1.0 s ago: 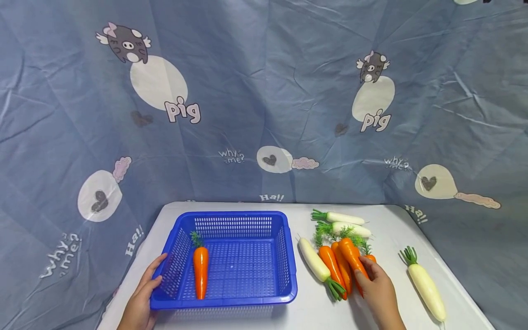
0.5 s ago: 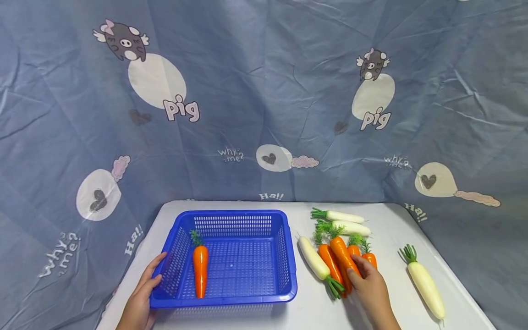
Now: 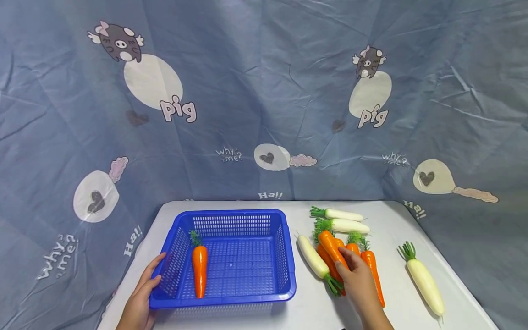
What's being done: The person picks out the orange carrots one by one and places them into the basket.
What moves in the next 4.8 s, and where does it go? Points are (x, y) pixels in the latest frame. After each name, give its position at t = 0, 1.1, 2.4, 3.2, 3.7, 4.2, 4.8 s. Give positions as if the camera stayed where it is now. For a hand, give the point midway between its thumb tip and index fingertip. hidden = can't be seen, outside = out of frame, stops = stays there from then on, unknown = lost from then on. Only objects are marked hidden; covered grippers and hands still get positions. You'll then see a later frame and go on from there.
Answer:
orange carrot: (333, 252) (316, 247) (299, 242) (287, 242) (281, 242) (271, 246) (262, 245)
right hand: (331, 254) (313, 249) (297, 245) (286, 246) (280, 247) (270, 250) (262, 250)

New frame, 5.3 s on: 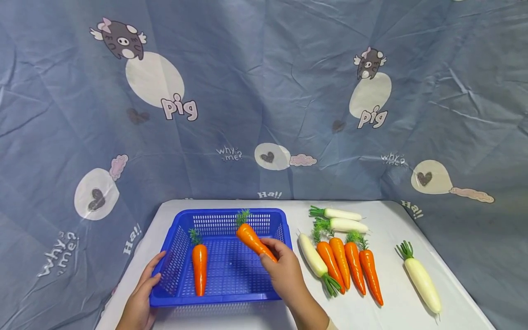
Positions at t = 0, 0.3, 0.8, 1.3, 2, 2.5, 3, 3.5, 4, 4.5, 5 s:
orange carrot: (255, 243) (250, 243) (245, 242) (240, 243) (231, 242) (228, 243) (229, 244) (227, 263) (227, 258) (225, 272) (229, 267)
right hand: (253, 247) (249, 247) (243, 247) (239, 245) (230, 244) (224, 244) (225, 244) (222, 251) (217, 254) (221, 250) (224, 249)

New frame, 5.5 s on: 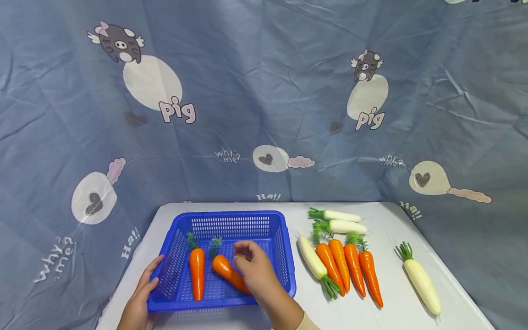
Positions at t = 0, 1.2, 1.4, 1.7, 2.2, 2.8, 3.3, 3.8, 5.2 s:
right hand: (229, 250) (257, 244) (262, 245) (271, 244) (284, 244) (297, 247) (309, 252) (322, 255) (351, 255)

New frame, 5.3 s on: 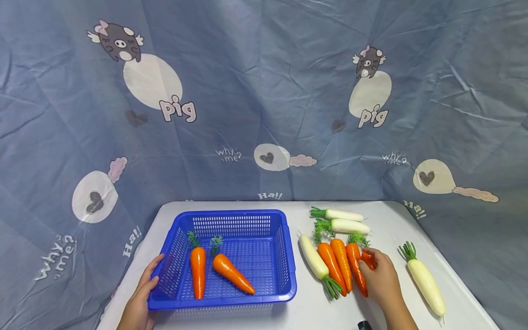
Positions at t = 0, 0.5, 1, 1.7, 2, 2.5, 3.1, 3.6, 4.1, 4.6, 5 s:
orange carrot: (371, 273) (371, 273) (374, 276) (374, 275) (374, 275) (376, 276) (376, 276) (375, 276) (369, 272) (360, 269) (357, 266)
right hand: (356, 255) (364, 255) (363, 260) (364, 262) (364, 261) (367, 261) (368, 262) (367, 261) (362, 257) (353, 254) (351, 252)

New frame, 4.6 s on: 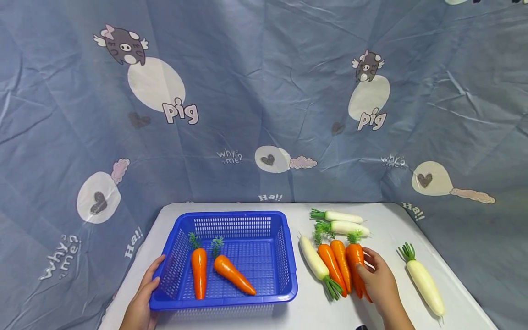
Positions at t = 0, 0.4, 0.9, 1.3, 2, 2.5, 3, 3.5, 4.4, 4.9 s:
orange carrot: (360, 269) (357, 266) (352, 265) (345, 263) (334, 264) (325, 262) (315, 260) (308, 260) (295, 259) (284, 259)
orange carrot: hidden hidden hidden hidden hidden hidden (343, 258) hidden hidden (321, 252)
right hand: (353, 255) (351, 253) (346, 251) (338, 249) (327, 248) (317, 248) (307, 245) (301, 244) (286, 245) (276, 245)

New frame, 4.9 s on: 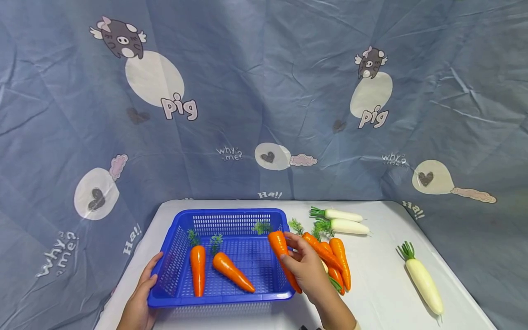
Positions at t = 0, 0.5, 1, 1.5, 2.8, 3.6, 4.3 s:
orange carrot: (284, 258) (278, 256) (271, 253) (265, 253) (255, 256) (247, 264) (253, 264)
right hand: (276, 243) (269, 240) (264, 238) (257, 239) (249, 241) stops

